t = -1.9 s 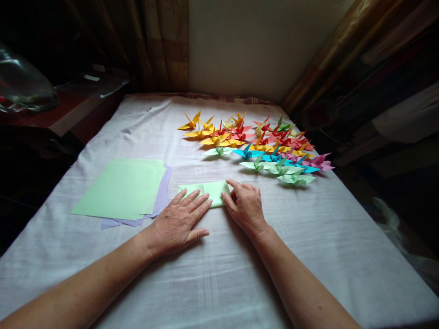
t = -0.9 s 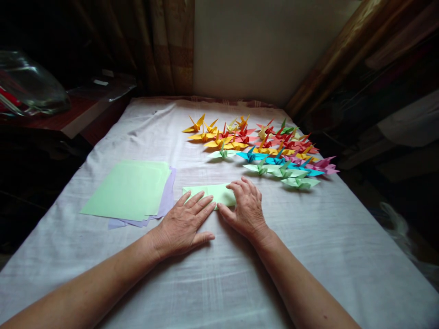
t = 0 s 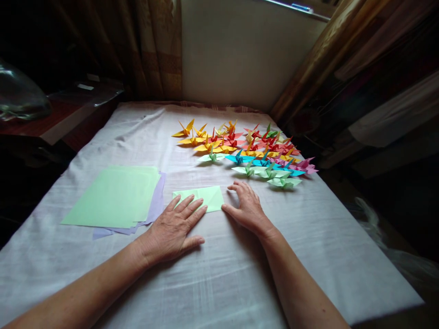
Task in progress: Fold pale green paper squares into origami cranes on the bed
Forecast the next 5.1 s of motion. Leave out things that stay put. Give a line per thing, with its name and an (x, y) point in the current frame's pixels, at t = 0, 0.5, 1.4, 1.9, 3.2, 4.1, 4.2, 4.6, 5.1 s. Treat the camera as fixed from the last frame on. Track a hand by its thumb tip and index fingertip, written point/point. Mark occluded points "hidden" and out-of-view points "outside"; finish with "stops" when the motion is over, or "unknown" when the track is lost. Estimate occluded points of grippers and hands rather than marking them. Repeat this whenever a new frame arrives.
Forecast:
creased pale green paper square: (202, 197) (199, 197) (196, 197) (195, 198) (200, 209) (204, 202) (205, 201) (212, 204) (213, 200)
left hand: (204, 241)/(207, 210) (199, 240)/(205, 215) (173, 240)/(173, 223) (176, 209)/(175, 193) (185, 229)/(192, 221) (203, 230)/(203, 204) (203, 230)/(204, 202) (213, 228)/(208, 202) (211, 219)/(208, 202)
right hand: (224, 205)/(226, 189) (222, 205)/(224, 191) (222, 204)/(222, 191) (221, 203)/(222, 190) (231, 194)/(232, 182) (238, 194)/(231, 188) (239, 190)/(232, 186) (237, 186)/(231, 183) (250, 175)/(257, 170)

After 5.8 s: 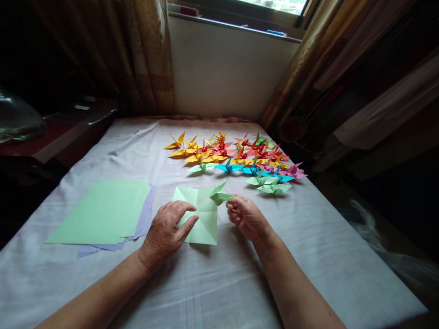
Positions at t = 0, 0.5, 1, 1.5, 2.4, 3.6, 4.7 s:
pale green origami crane: (219, 196) (225, 198) (204, 207) (201, 215) (201, 215) (202, 218) (206, 214)
left hand: (195, 216)/(194, 211) (196, 216)/(197, 211) (196, 224)/(194, 205) (201, 226)/(195, 200) (201, 222)/(199, 211) (202, 217)/(200, 219) (200, 221)/(202, 208)
right hand: (226, 200)/(231, 201) (229, 201)/(234, 203) (213, 207)/(217, 210) (212, 212)/(213, 217) (205, 222)/(201, 211) (206, 219)/(206, 204) (211, 213)/(209, 200)

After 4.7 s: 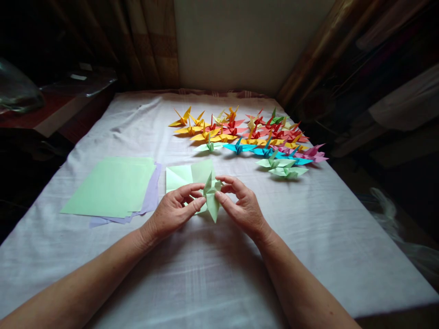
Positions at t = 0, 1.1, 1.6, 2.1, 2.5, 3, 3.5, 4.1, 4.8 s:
pale green origami crane: (211, 195) (210, 197) (210, 197) (212, 194) (212, 190) (209, 195) (213, 187) (210, 191) (254, 168)
left hand: (206, 201)/(207, 189) (210, 203)/(206, 195) (210, 200)/(205, 197) (208, 195)/(206, 191) (212, 200)/(206, 190) (209, 200)/(202, 187) (211, 202)/(202, 197) (208, 195)/(199, 197) (204, 194)/(200, 189)
right hand: (217, 194)/(215, 180) (216, 193)/(216, 178) (217, 191)/(218, 180) (216, 193)/(218, 171) (219, 188)/(217, 172) (210, 201)/(212, 191) (216, 191)/(214, 190) (221, 186)/(213, 184) (259, 166)/(257, 166)

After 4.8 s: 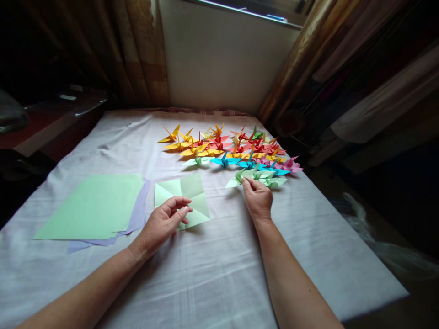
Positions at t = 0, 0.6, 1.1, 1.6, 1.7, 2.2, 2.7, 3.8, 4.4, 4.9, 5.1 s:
creased pale green paper square: (183, 195) (183, 195) (183, 195) (178, 207) (177, 208) (179, 213) (176, 212) (178, 206) (178, 204) (179, 203) (180, 201)
left hand: (192, 208)/(189, 204) (192, 208)/(190, 205) (191, 211)/(189, 206) (180, 236)/(183, 212) (179, 242)/(182, 216) (180, 245)/(182, 222) (176, 246)/(179, 227) (167, 241)/(174, 230) (163, 229)/(171, 211) (185, 250)/(193, 225) (187, 254)/(192, 223)
right hand: (244, 179)/(243, 178) (235, 177)/(233, 176) (237, 184)/(237, 179) (206, 203)/(208, 189) (201, 208)/(203, 190) (212, 220)/(196, 211) (203, 233)/(195, 222) (207, 220)/(202, 223) (207, 219)/(207, 223) (201, 220)/(202, 225) (204, 219)/(203, 222)

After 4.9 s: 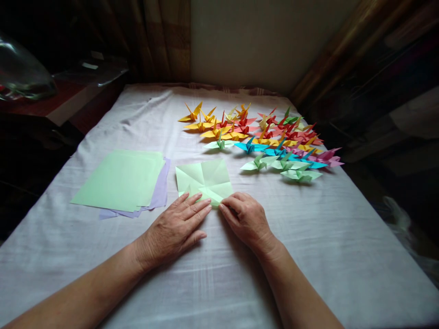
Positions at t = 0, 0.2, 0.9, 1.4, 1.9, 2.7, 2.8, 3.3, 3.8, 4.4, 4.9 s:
left hand: (204, 231)/(213, 208) (206, 235)/(212, 206) (205, 228)/(212, 198) (205, 231)/(213, 200) (206, 230)/(211, 200) stops
right hand: (221, 204)/(222, 210) (224, 204)/(222, 206) (233, 203)/(231, 206) (233, 203)/(232, 207) (235, 202)/(233, 206) (227, 209)/(219, 206) (225, 211)/(218, 207) (217, 218)/(213, 207) (228, 223)/(223, 209) (216, 218)/(211, 199) (219, 233)/(225, 203)

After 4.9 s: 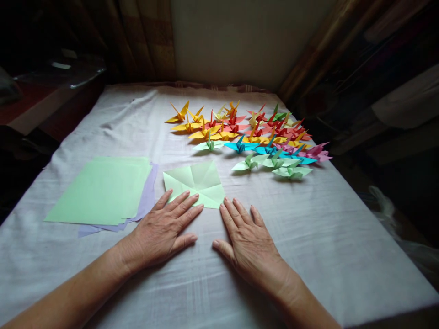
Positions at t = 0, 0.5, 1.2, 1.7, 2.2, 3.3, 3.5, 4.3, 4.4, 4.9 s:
creased pale green paper square: (195, 186) (195, 185) (201, 185) (204, 191) stops
left hand: (196, 236)/(202, 208) (168, 231)/(168, 204) (188, 208)/(189, 194) (181, 208)/(185, 205) (179, 219)/(184, 203) (175, 215)/(184, 200) (167, 208)/(173, 201) (173, 206)/(179, 201) (172, 207)/(183, 200) (173, 212)/(187, 204)
right hand: (213, 239)/(218, 207) (216, 236)/(222, 206) (221, 227)/(206, 216) (218, 207)/(214, 209) (219, 202)/(218, 206) (217, 193)/(220, 198) stops

